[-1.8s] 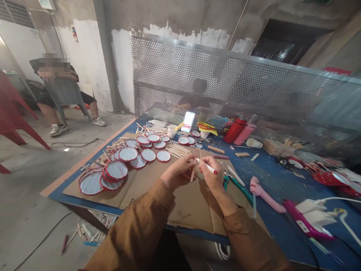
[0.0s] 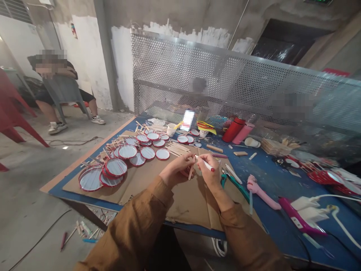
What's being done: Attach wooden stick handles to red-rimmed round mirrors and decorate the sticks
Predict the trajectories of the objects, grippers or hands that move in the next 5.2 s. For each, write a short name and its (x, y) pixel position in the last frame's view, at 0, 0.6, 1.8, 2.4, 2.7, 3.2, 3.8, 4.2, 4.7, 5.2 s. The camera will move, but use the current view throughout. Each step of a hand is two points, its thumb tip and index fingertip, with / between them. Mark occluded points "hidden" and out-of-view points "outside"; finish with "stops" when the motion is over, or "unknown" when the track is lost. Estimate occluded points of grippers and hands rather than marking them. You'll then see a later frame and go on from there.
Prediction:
flat wooden craft stick: (191, 171) (192, 164) (197, 163) (194, 167) stops
white marker with red end: (206, 164) (225, 169) (218, 177) hidden hidden hidden hidden hidden hidden hidden
white marker with gray end: hidden hidden (226, 162) (214, 165) stops
left hand: (202, 159)/(198, 161) (199, 158)/(194, 160) (201, 168)/(197, 168) (197, 168)/(195, 170) (198, 167)/(194, 169) (199, 167)/(195, 170) (200, 166)/(196, 170) (200, 166)/(195, 169) (201, 166)/(196, 170) (202, 166)/(198, 170)
right hand: (200, 157)/(201, 160) (223, 168)/(218, 162) (223, 158)/(223, 156) (209, 159)/(208, 159) (206, 159)/(205, 165) (206, 157)/(204, 161) stops

